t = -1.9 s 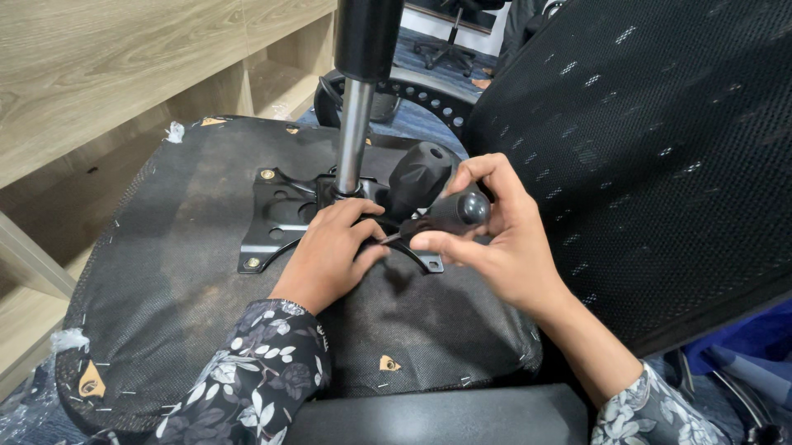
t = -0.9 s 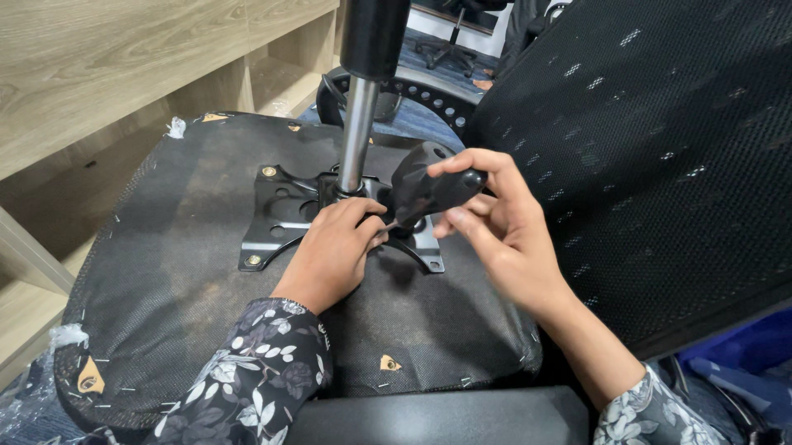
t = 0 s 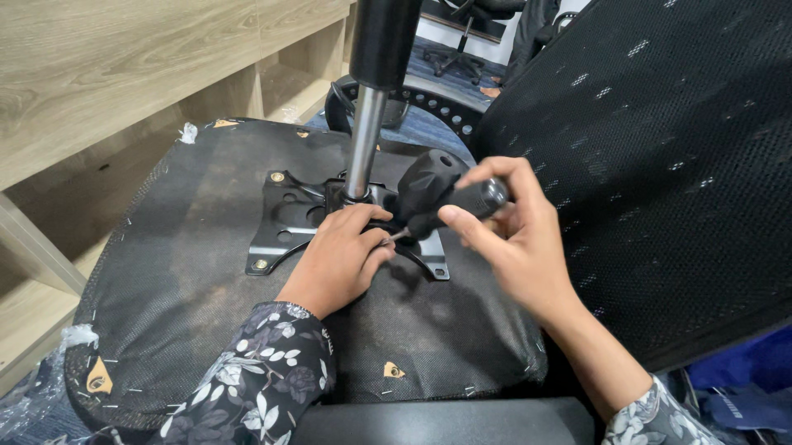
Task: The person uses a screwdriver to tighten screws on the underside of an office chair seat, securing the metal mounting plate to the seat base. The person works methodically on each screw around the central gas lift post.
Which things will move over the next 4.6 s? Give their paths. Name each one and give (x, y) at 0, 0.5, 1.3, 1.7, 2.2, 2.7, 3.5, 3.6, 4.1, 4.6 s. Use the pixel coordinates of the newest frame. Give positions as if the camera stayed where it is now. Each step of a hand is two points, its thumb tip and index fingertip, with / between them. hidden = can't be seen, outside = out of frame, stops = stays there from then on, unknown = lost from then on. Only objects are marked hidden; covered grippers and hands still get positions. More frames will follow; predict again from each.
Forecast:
right hand: (448, 214)/(470, 181) (455, 213)/(482, 168) (451, 221)/(468, 177) (461, 212)/(461, 161) (454, 230)/(466, 169) (454, 209)/(474, 194) (459, 213)/(480, 166) (453, 232)/(460, 162) (451, 218)/(469, 182) (468, 232)/(454, 181)

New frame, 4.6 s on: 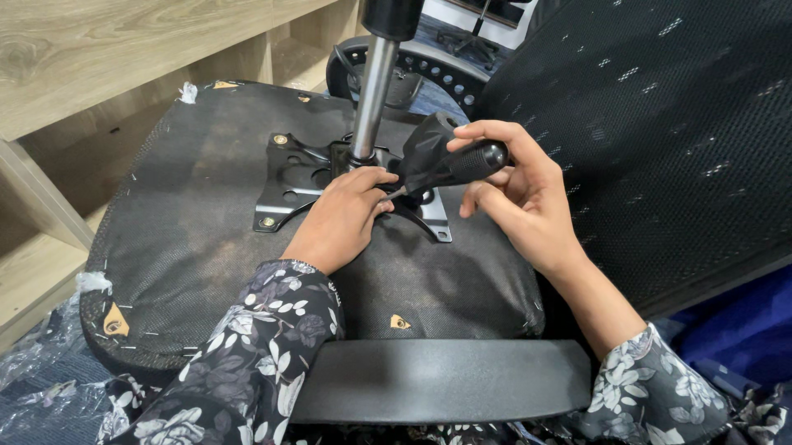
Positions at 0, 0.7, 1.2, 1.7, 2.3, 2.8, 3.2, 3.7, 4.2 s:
black-handled screwdriver: (447, 172) (447, 163) (448, 173) (451, 187) (451, 174) (446, 171) (452, 186) (446, 189) (444, 206)
left hand: (388, 207)/(387, 205) (388, 204)/(389, 206) (389, 205)/(390, 202) (394, 209)/(388, 201) (389, 202)/(387, 185) (380, 201)/(390, 186) (395, 215)/(383, 193) (368, 211)/(385, 187) (362, 222)/(405, 185)
right hand: (476, 186)/(465, 132) (474, 180)/(477, 126) (458, 195)/(486, 127) (455, 176)/(492, 160) (468, 166)/(489, 152) (474, 163)/(482, 135) (483, 154)/(498, 177) (467, 184)/(476, 181) (467, 218)/(474, 194)

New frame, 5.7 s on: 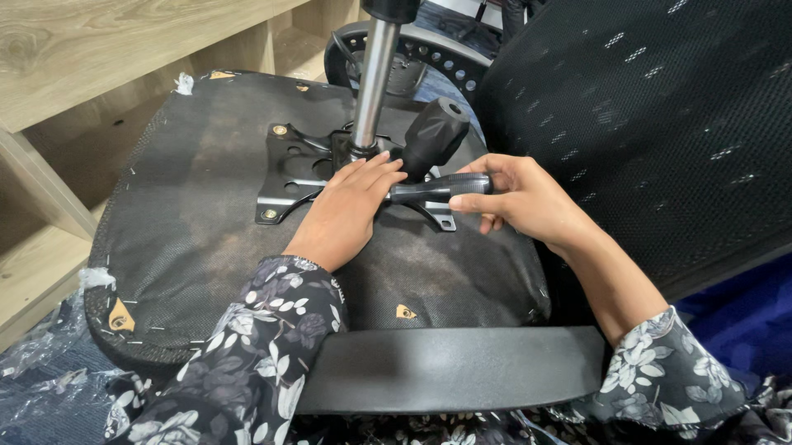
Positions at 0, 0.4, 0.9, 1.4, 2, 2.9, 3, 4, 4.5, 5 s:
black-handled screwdriver: (436, 189) (432, 193) (429, 187) (429, 183) (428, 181) (433, 179) (433, 182) (437, 167) (436, 171) (438, 174)
left hand: (363, 207)/(401, 173) (384, 202)/(382, 185) (371, 202)/(365, 193) (369, 196)/(359, 191) (363, 195)/(362, 193) (364, 196)/(366, 189) (370, 196)/(366, 189) (357, 195)/(360, 188) (359, 198)/(363, 190) (366, 198)/(361, 183)
right hand: (456, 202)/(459, 190) (454, 194)/(457, 179) (455, 174)/(453, 176) (462, 168)/(467, 174) (455, 181)/(457, 169) (454, 180)/(461, 162) (458, 171)/(466, 171) (459, 180)/(456, 143) (458, 185)/(461, 154) (472, 159)/(475, 155)

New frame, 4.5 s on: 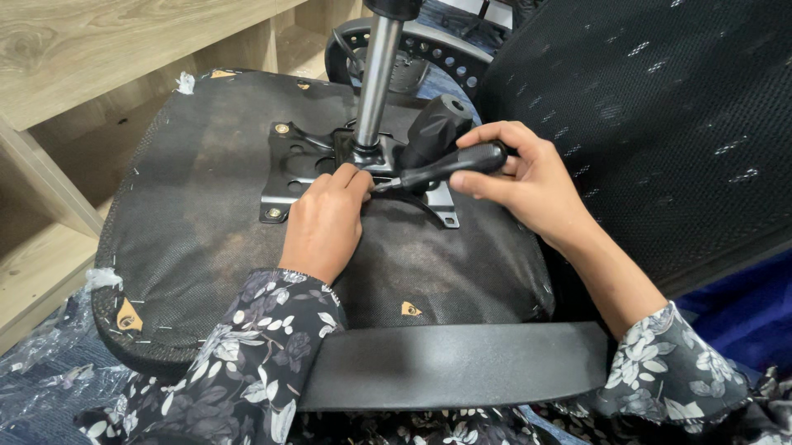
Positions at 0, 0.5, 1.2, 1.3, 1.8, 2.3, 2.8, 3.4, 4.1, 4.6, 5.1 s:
left hand: (362, 197)/(366, 189) (369, 196)/(364, 182) (356, 197)/(360, 188) (358, 197)/(358, 190) (358, 194)/(355, 193) (367, 191)/(357, 191) (368, 196)/(355, 192) (364, 194)/(351, 180) (362, 192)/(347, 170) stops
right hand: (461, 183)/(464, 152) (475, 157)/(478, 153) (461, 178)/(468, 138) (460, 186)/(462, 144) (462, 192)/(459, 136) (463, 179)/(462, 130) (460, 174)/(461, 142) (462, 185)/(464, 139) (479, 174)/(473, 130) (477, 155)/(489, 125) (470, 148)/(473, 140)

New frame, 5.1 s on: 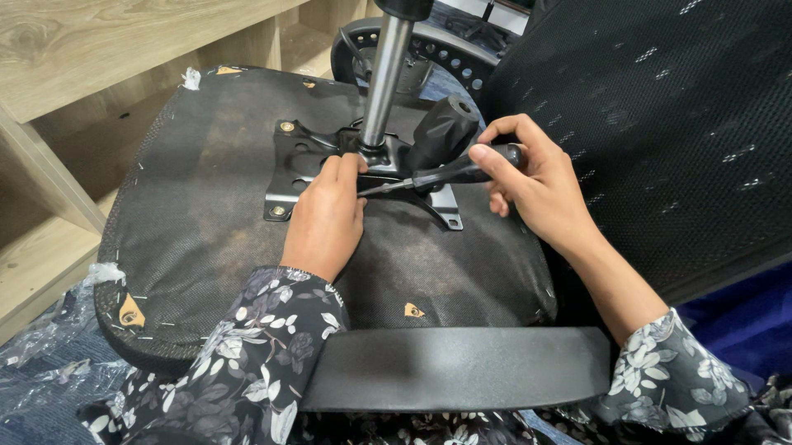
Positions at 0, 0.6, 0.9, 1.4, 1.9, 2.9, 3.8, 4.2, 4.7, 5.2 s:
left hand: (362, 200)/(357, 169) (356, 197)/(358, 165) (360, 198)/(359, 167) (360, 197)/(359, 165) (358, 194)/(365, 169) (373, 197)/(365, 193) stops
right hand: (476, 151)/(479, 144) (472, 160)/(482, 145) (478, 177)/(477, 144) (481, 177)/(480, 132) (473, 181)/(482, 127) (478, 147)/(489, 153) (467, 169)/(468, 143) (465, 177)/(461, 151) (467, 173)/(466, 143) (466, 182)/(467, 145)

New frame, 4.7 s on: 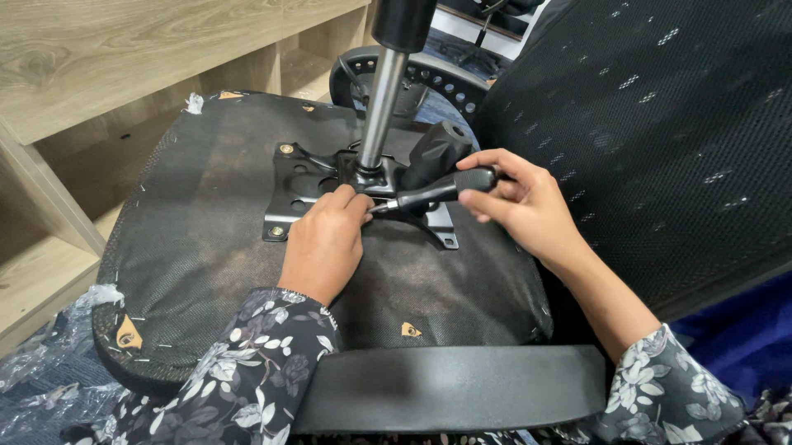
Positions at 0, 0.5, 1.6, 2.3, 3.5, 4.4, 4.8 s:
black-handled screwdriver: (434, 193) (433, 195) (436, 191) (438, 210) (442, 199) (439, 199) (438, 194)
right hand: (462, 197)/(460, 167) (461, 205)/(461, 170) (465, 194)/(472, 167) (459, 220)/(463, 183) (459, 228)/(460, 182) (437, 212)/(451, 177) (450, 192)/(464, 177)

